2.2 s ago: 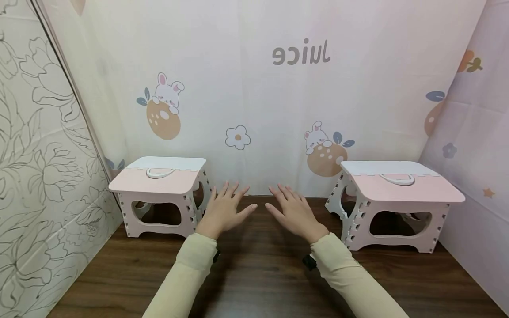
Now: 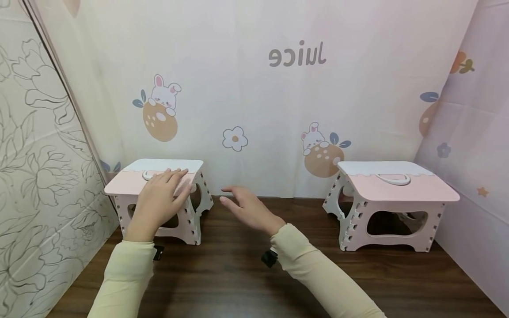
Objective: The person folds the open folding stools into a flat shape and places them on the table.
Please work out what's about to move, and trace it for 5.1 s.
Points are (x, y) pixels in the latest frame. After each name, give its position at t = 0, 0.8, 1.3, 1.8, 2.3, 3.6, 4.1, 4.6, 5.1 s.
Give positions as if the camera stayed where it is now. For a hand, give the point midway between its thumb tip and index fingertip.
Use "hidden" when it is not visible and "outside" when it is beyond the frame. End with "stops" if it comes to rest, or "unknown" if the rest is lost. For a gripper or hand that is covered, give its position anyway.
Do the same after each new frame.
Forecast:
left hand: (195, 179) (165, 178) (146, 178) (130, 177) (119, 178) (121, 185) stops
right hand: (227, 195) (214, 196) (208, 193) (204, 193) (200, 193) (193, 195) (190, 191) stops

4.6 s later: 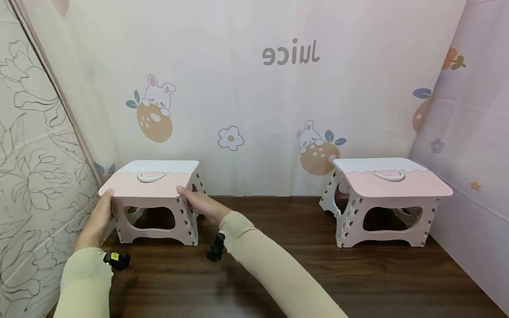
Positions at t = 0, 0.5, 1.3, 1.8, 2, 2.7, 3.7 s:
pink and white folding stool: (153, 196) (153, 196) (157, 196) (161, 198) (162, 198) (172, 197) (186, 198)
left hand: (116, 187) (115, 187) (119, 188) (124, 189) (125, 187) (139, 185) (153, 186)
right hand: (186, 191) (186, 191) (189, 190) (193, 190) (195, 190) (206, 189) (222, 192)

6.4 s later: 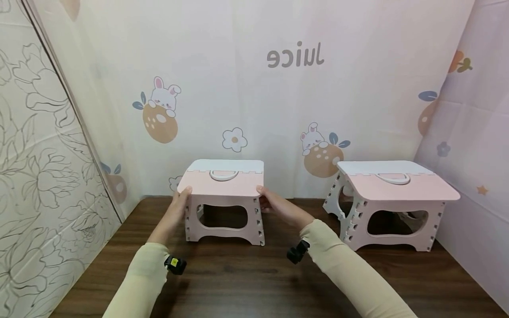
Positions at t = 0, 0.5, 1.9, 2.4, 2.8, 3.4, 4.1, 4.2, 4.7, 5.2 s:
pink and white folding stool: (223, 197) (228, 197) (243, 198) (248, 198) (253, 198) (257, 198) stops
left hand: (192, 186) (199, 182) (215, 188) (220, 187) (226, 188) (232, 189) (233, 190) (233, 190) (230, 186) (232, 192)
right hand: (262, 192) (267, 191) (286, 191) (292, 191) (297, 191) (303, 190) (304, 190) (305, 190) (304, 189) (308, 190)

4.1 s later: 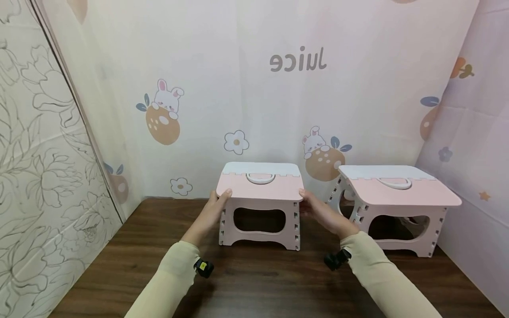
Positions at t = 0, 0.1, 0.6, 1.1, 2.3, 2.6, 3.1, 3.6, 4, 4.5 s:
left hand: (234, 192) (234, 192) (231, 188) (233, 194) (238, 220) stops
right hand: (305, 193) (306, 193) (305, 192) (309, 193) (300, 222) stops

